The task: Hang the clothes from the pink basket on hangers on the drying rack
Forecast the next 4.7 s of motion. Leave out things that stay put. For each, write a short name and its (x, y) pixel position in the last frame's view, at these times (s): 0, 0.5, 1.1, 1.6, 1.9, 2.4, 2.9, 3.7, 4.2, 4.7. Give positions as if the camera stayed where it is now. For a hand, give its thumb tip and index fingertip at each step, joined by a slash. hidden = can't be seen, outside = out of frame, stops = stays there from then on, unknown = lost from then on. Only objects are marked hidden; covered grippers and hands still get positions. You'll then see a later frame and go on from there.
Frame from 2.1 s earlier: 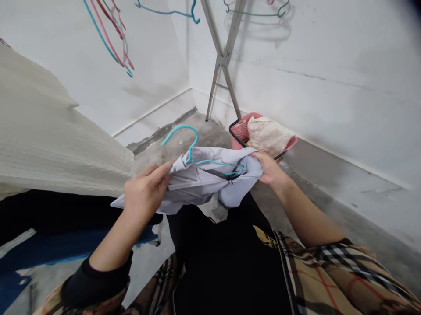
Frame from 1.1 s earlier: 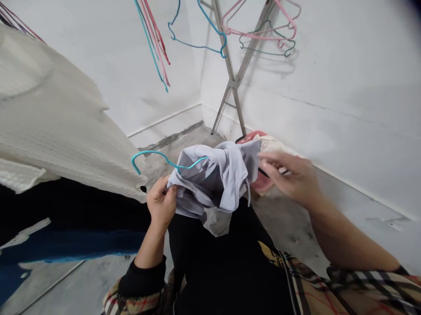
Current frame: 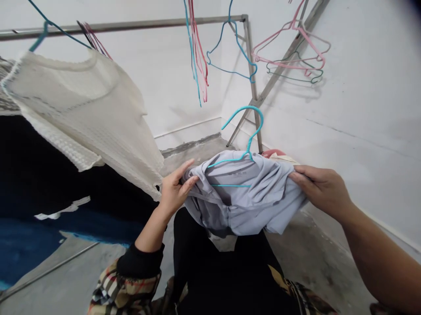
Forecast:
light grey hooded jacket: (243, 197) (237, 181) (174, 122) (163, 121) (157, 120) stops
turquoise hanger: (245, 158) (208, 119) (130, 10) (124, 28) (121, 38) stops
white lace top: (283, 158) (283, 158) (283, 158) (283, 158) (283, 158) (286, 164) (294, 156) (314, 136) (273, 160) (229, 212)
left hand: (196, 175)/(193, 164) (165, 148)/(156, 137) (199, 192)/(190, 178) (196, 195)/(195, 186) (209, 196)/(210, 193) (233, 199)/(233, 200) (236, 193)/(233, 196) (258, 196)/(248, 175) (268, 200)/(261, 188) (221, 169)/(226, 165)
right hand: (289, 174)/(285, 181) (293, 152)/(289, 159) (175, 30)/(184, 46) unknown

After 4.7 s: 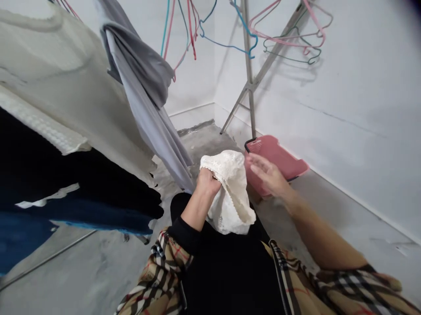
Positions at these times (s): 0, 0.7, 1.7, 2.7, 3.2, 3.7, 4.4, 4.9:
white lace top: (227, 191) (228, 187) (239, 190) (195, 198) (196, 195) (199, 193) stops
turquoise hanger: (166, 31) (166, 31) (166, 31) (147, 5) (171, 11) (180, 2) (182, 14) (185, 8)
left hand: (217, 152)/(222, 148) (207, 166)/(210, 163) (214, 172)/(218, 170) (196, 180)/(200, 180) (199, 179)/(202, 178) (201, 178)/(205, 178) stops
right hand: (249, 167)/(247, 155) (255, 177)/(251, 175) (244, 164)/(238, 162) (143, 52)/(159, 80) (174, 47)/(175, 21) (197, 49)/(198, 21) (196, 30)/(196, 7) (181, 60)/(180, 41)

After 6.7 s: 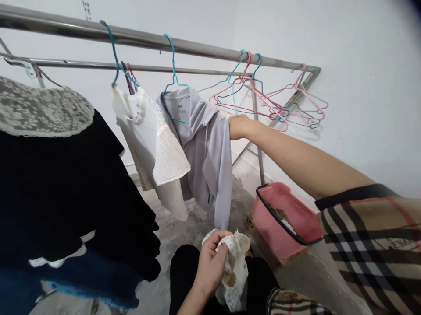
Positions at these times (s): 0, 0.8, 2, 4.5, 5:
white lace top: (233, 267) (232, 267) (235, 267) (234, 250) (246, 249)
turquoise hanger: (224, 90) (209, 84) (215, 92) (274, 249) (318, 284)
left hand: (231, 241)/(232, 239) (230, 240)/(232, 239) (233, 242)/(236, 240) (227, 226)/(222, 230) (233, 221)/(227, 223)
right hand: (224, 136)/(222, 128) (225, 129)/(220, 125) (242, 118)/(229, 110) (279, 246)/(279, 247) (323, 278)/(312, 289)

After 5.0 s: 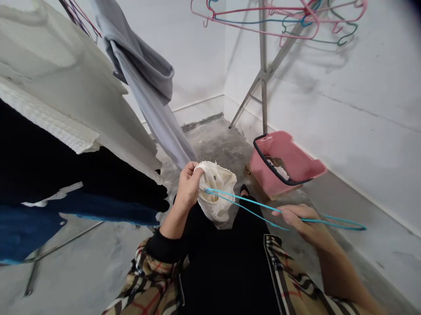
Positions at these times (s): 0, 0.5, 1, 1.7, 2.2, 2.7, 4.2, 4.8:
white lace top: (216, 191) (224, 195) (221, 190) (220, 187) (220, 196) (224, 194) (241, 199) (250, 114)
turquoise hanger: (276, 213) (281, 208) (256, 200) (238, 168) (243, 175) (215, 175) (226, 168) outside
left hand: (204, 169)/(200, 171) (209, 170)/(206, 170) (235, 190)/(235, 190) (216, 169)/(219, 159) (219, 174)/(224, 165) (197, 176)/(200, 170) (203, 171)/(205, 166) (192, 200)/(190, 192)
right hand: (281, 209)/(271, 216) (285, 204)/(273, 209) (246, 194)/(241, 203) (277, 180)/(278, 179) (245, 173)/(243, 172) (275, 177)/(277, 176) (294, 178)/(285, 181) outside/(300, 16)

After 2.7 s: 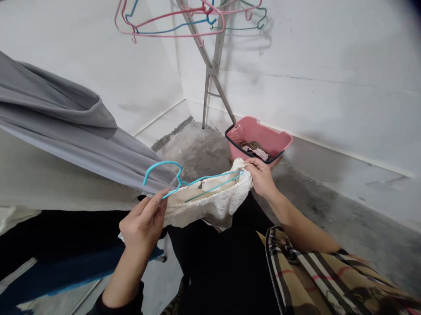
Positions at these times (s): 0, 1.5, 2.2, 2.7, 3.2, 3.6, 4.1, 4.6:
white lace top: (207, 199) (222, 199) (187, 121) (133, 105) stops
turquoise hanger: (184, 188) (188, 179) (77, 14) (21, 6) (44, 26) stops
light pink hanger: (168, 19) (168, 19) (168, 19) (168, 19) (168, 19) (170, 11) outside (230, 146)
left hand: (164, 198)/(166, 191) (172, 189)/(173, 183) (185, 215)/(180, 209) (184, 215)/(180, 209) (184, 212)/(182, 207) (185, 209)/(184, 205) (183, 212)/(182, 206) (193, 209)/(191, 200)
right hand: (244, 166)/(246, 165) (250, 166)/(246, 170) (177, 5)/(180, 23) outside/(98, 19) (156, 4)/outside (206, 22)/(214, 28) outside/(170, 6) (270, 161)/(262, 168)

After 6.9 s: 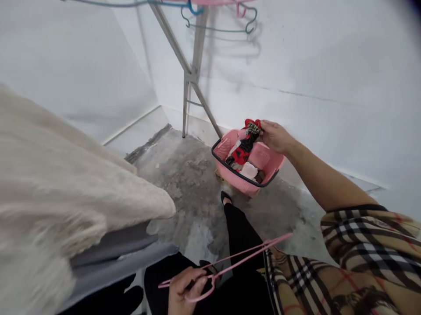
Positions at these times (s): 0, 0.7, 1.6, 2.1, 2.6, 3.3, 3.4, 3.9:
light pink hanger: (224, 265) outside outside (276, 287) (251, 256) outside outside (268, 301)
red and black patterned garment: (245, 144) outside outside hidden (219, 314) outside outside (245, 297)
left hand: (206, 278)/(208, 276) outside/(204, 262) outside/(161, 293) unknown

